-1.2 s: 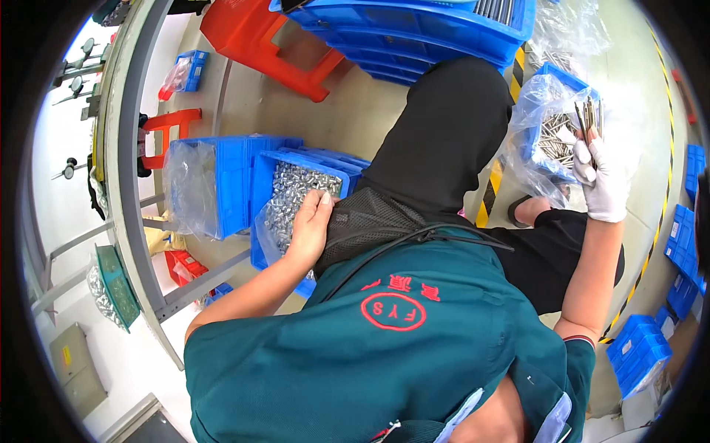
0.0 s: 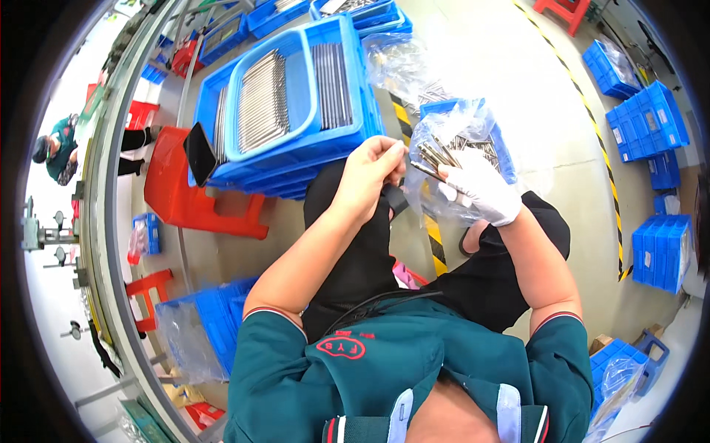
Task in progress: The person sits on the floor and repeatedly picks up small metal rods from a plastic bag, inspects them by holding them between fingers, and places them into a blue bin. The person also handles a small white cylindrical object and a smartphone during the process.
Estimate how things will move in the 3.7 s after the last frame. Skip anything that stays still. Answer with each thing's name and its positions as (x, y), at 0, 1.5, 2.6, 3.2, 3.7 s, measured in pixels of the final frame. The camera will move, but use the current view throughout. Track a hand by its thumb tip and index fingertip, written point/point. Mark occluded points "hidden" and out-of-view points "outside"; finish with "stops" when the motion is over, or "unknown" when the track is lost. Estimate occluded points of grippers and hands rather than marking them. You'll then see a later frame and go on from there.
bunch of thin metal rods: (440, 163) (444, 145) (444, 146) (442, 147) (447, 142)
left hand: (401, 149)/(405, 153) (421, 130)/(424, 138) (425, 144)/(426, 145) (416, 146)/(420, 143) (422, 142)/(428, 148)
right hand: (442, 171)/(441, 177) (445, 151)/(447, 164) (445, 154)/(450, 161) (446, 158)/(447, 151) (447, 152)/(447, 144)

